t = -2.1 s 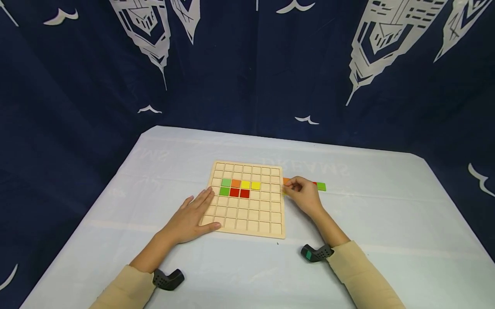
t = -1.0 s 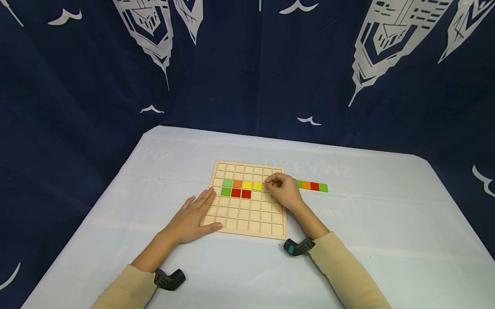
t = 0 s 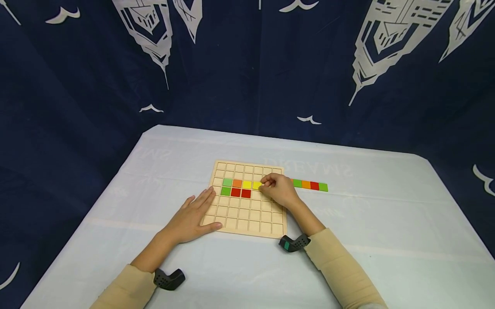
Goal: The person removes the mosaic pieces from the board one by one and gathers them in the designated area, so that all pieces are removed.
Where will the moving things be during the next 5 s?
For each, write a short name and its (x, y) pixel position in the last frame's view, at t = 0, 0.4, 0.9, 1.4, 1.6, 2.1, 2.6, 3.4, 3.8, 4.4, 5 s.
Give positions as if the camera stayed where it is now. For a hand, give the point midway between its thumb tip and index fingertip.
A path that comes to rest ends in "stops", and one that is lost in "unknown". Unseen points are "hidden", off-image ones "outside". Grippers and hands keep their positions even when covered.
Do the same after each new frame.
yellow square tile: (258, 185) (257, 185) (257, 186) (257, 186) (258, 185) (266, 184) (275, 186) (288, 187) (293, 188) (300, 191) (299, 193)
right hand: (266, 186) (266, 186) (266, 184) (267, 183) (268, 182) (277, 182) (286, 184) (299, 185) (304, 186) (311, 189) (310, 191)

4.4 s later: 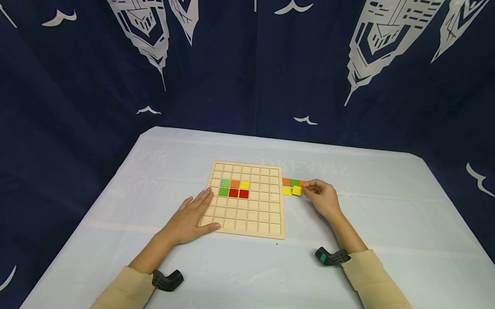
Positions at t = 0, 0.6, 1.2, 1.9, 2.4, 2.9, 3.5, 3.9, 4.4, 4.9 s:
right hand: (308, 189) (307, 190) (306, 191) (305, 191) (302, 187) (283, 183) (266, 182) (258, 181) (254, 184) (253, 185)

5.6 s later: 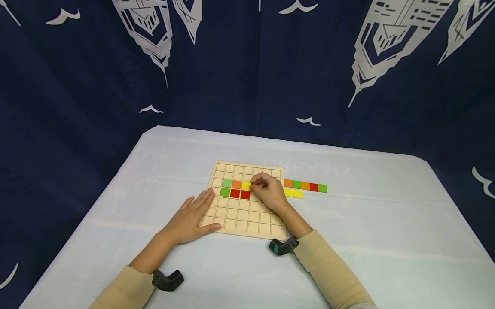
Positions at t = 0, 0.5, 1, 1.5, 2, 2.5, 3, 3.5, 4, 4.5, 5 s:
yellow square tile: (246, 185) (246, 185) (252, 187) (268, 189) (285, 192) (299, 195) (308, 196) stops
right hand: (256, 185) (256, 184) (262, 185) (278, 188) (297, 192) (311, 194) (319, 194) stops

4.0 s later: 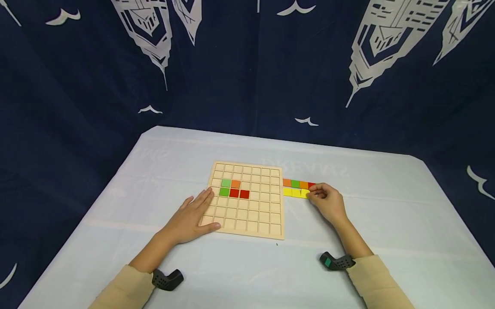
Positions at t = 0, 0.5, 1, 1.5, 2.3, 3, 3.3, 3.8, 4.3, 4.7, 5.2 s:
right hand: (315, 192) (314, 194) (314, 192) (302, 187) (274, 184) (259, 181) (252, 181) (246, 181) stops

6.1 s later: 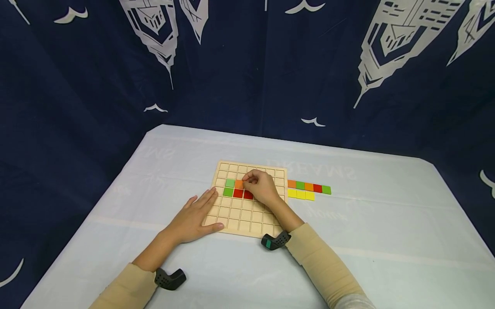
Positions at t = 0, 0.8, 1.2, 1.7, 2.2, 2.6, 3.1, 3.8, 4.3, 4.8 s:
orange square tile: (239, 185) (250, 184) (259, 185) (269, 187) (279, 188) (287, 191) (296, 193) (306, 196) (313, 197) (320, 197)
right hand: (249, 182) (260, 182) (269, 183) (280, 186) (289, 188) (298, 190) (308, 192) (317, 194) (325, 196) (332, 196)

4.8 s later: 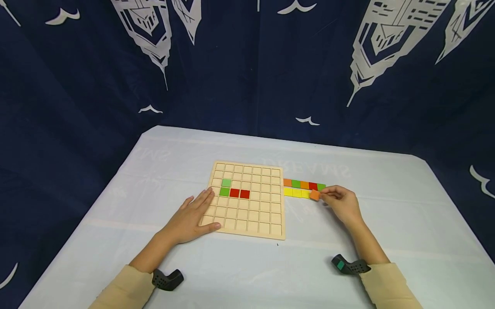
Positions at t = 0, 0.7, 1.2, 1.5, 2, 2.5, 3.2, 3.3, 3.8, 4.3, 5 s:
right hand: (327, 194) (327, 194) (324, 194) (324, 194) (319, 190) (307, 187) (289, 186) (287, 185) (276, 183) (266, 183) (248, 183)

